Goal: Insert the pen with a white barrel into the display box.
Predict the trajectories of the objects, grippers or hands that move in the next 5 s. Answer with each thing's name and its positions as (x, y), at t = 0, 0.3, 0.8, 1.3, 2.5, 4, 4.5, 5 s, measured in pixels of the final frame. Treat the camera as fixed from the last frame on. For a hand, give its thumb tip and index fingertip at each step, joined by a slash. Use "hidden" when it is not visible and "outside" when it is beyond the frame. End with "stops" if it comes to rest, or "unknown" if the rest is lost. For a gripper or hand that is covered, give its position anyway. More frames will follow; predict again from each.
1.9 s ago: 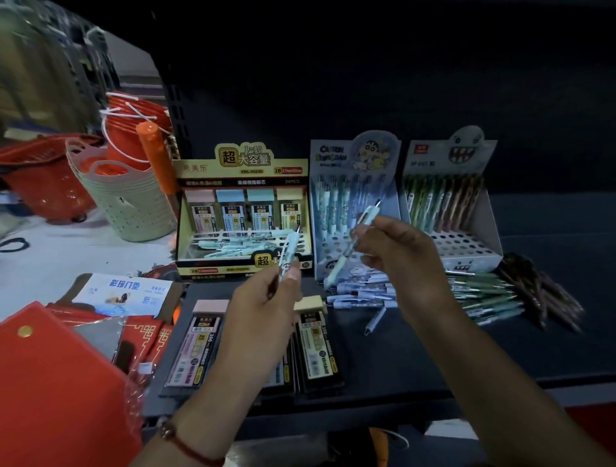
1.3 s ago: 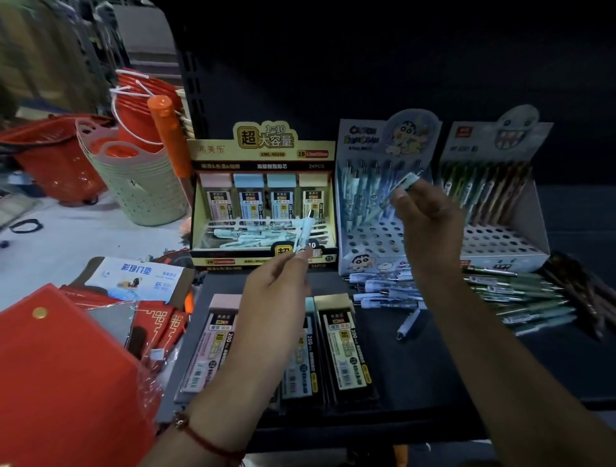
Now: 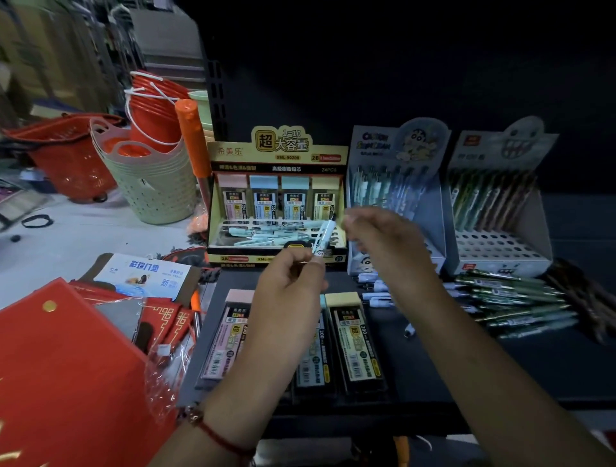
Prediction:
white and pale blue pen: (323, 240) (346, 242) (403, 237) (412, 208) hidden hidden hidden hidden
bunch of pale blue pens: (268, 237) (268, 237) (268, 237) (268, 237) (268, 237) (263, 183) (323, 294) (292, 279)
left hand: (317, 251)/(326, 256) (340, 258)/(353, 261) (376, 274)/(381, 260) (386, 291)/(376, 251) (298, 290)/(287, 247) (245, 276)/(236, 234) (325, 238)/(325, 278) (278, 224)/(299, 230)
right hand: (345, 216)/(340, 213) (337, 242)/(334, 250) (409, 221)/(399, 231) (414, 200)/(415, 217) (295, 231)/(299, 205) (270, 199)/(267, 199) (304, 287)/(285, 297) (363, 271)/(346, 285)

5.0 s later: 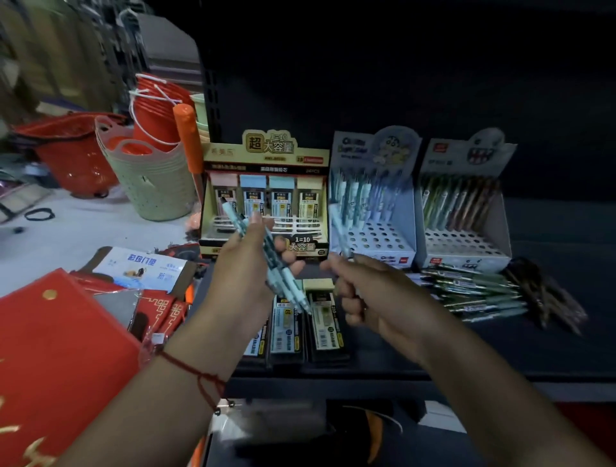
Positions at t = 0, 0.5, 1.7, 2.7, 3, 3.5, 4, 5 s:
bunch of pale blue pens: (269, 260) (302, 272) (269, 244) (284, 238) (294, 233) (295, 234) (298, 230) (300, 233)
white and pale blue pen: (342, 241) (367, 254) (343, 203) hidden hidden hidden hidden hidden
white and pale blue pen: hidden hidden hidden (344, 247) (366, 240) (385, 209) (360, 207) hidden
left hand: (259, 212)/(278, 219) (317, 239)/(323, 238) (279, 224)/(288, 228) (298, 235)/(314, 241) (296, 225)/(309, 233) (302, 235)/(297, 231) (303, 232)/(312, 234) (301, 227)/(310, 223)
right hand: (330, 254)/(316, 267) (354, 265)/(361, 267) (339, 217)/(341, 215) (351, 219)/(353, 225) (375, 213)/(377, 220) (393, 198)/(398, 206) (358, 200)/(361, 201) (322, 210)/(315, 207)

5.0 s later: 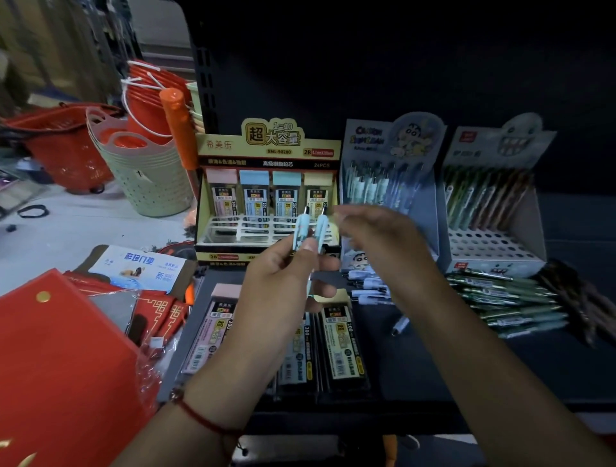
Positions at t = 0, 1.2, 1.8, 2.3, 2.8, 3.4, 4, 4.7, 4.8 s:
white and pale blue pen: hidden (432, 234) (397, 213) (385, 206) (383, 204) hidden hidden hidden hidden
white and pale blue pen: hidden (344, 252) (352, 242) (347, 238) (348, 238) (340, 245) (394, 228) (368, 211) (367, 205)
left hand: (313, 235)/(323, 228) (343, 263)/(345, 246) (350, 254)/(355, 236) (346, 248)/(350, 230) (348, 249)/(353, 234) (330, 262)/(336, 244) (361, 309)/(358, 261) (356, 304)/(345, 245) (355, 303)/(346, 247)
right hand: (337, 213)/(329, 210) (441, 214)/(463, 225) (401, 202)/(412, 202) (382, 196)/(389, 192) (377, 208)/(385, 204) (341, 247)/(334, 252) (402, 204)/(409, 211) (371, 200)/(375, 203) (368, 199)/(371, 202)

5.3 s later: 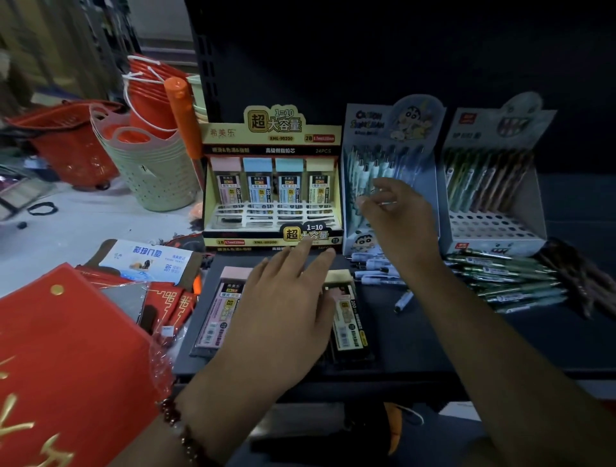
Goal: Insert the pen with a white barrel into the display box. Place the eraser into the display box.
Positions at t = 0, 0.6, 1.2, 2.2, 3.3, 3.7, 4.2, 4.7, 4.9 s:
stack of yellow-capped cases: (346, 318) (345, 318) (353, 296) (297, 294) (215, 256) (205, 257) (201, 257) (228, 244) (233, 241)
yellow-capped case: hidden hidden hidden (337, 329) (307, 185) (301, 186) (314, 190) (314, 185) (314, 185)
yellow-capped case: hidden hidden hidden hidden hidden hidden hidden (257, 274) (288, 278)
left hand: (336, 285)/(332, 238) (299, 331)/(308, 310) (304, 323)/(294, 278) (300, 276)/(324, 284) (193, 227)/(216, 233) (181, 226)/(206, 232) (176, 231)/(200, 232) (246, 237)/(252, 235) (242, 230)/(256, 234)
right hand: (362, 195)/(370, 181) (333, 304)/(381, 320) (340, 289)/(353, 275) (343, 286)/(340, 257) (305, 166)/(309, 163) (297, 166)/(298, 162) (327, 166)/(312, 155) (248, 233)/(247, 207) (294, 244)/(288, 217)

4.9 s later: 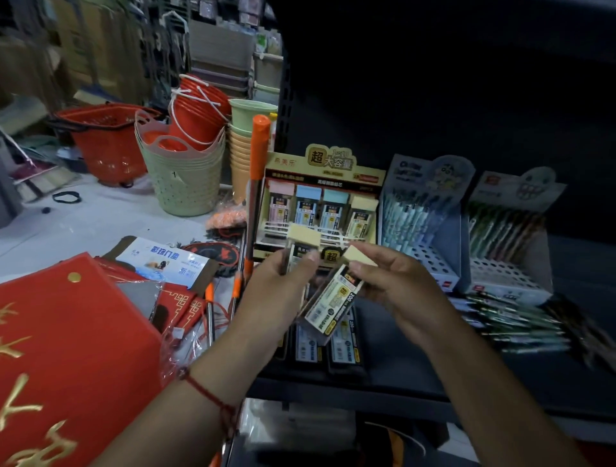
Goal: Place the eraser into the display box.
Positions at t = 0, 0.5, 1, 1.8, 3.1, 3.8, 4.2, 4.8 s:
stack of yellow-capped cases: (300, 256) (301, 258) (317, 269) (285, 279) (343, 284) (381, 225) (356, 220) (360, 230)
yellow-capped case: (336, 294) (388, 249) (366, 214) (357, 220) (358, 224) (358, 224) hidden hidden
left hand: (316, 248)/(323, 253) (295, 239)/(312, 234) (318, 281)/(317, 231) (281, 293)/(282, 241) (339, 267)/(348, 262) (341, 326)/(334, 267) (304, 312)/(296, 256) (307, 309)/(299, 258)
right hand: (349, 265)/(346, 243) (419, 243)/(422, 223) (377, 200)/(368, 183) (358, 200)/(350, 195) (348, 262)/(345, 234) (385, 202)/(381, 190) (356, 201)/(351, 191) (370, 206)/(363, 199)

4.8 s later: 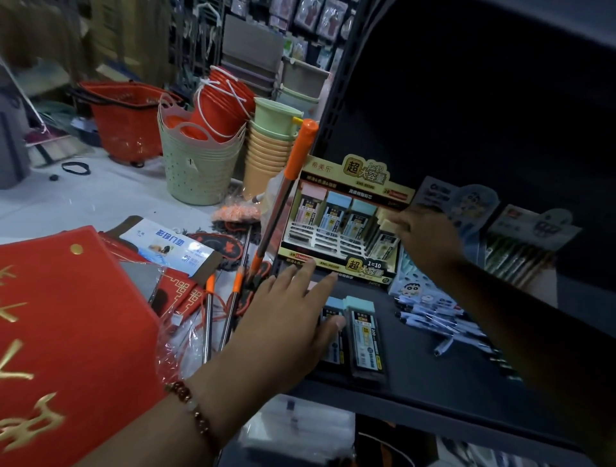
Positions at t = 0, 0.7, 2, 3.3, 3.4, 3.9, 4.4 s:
stack of teal-capped cases: (365, 338) (364, 332) (372, 339) (316, 272) (316, 271) (313, 267) (308, 264)
teal-capped case: hidden hidden (396, 356) (353, 220) (354, 219) (359, 217) (355, 224)
left hand: (341, 311)/(336, 261) (332, 336)/(327, 309) (390, 293)/(394, 312) (291, 296)/(314, 237) (291, 293)/(312, 238) (297, 289)/(312, 236) (300, 277)/(312, 231)
right hand: (399, 222)/(392, 213) (346, 327)/(376, 347) (404, 328)/(410, 298) (353, 205)/(350, 197) (355, 201)/(352, 194) (366, 196)/(365, 186) (362, 207)/(361, 197)

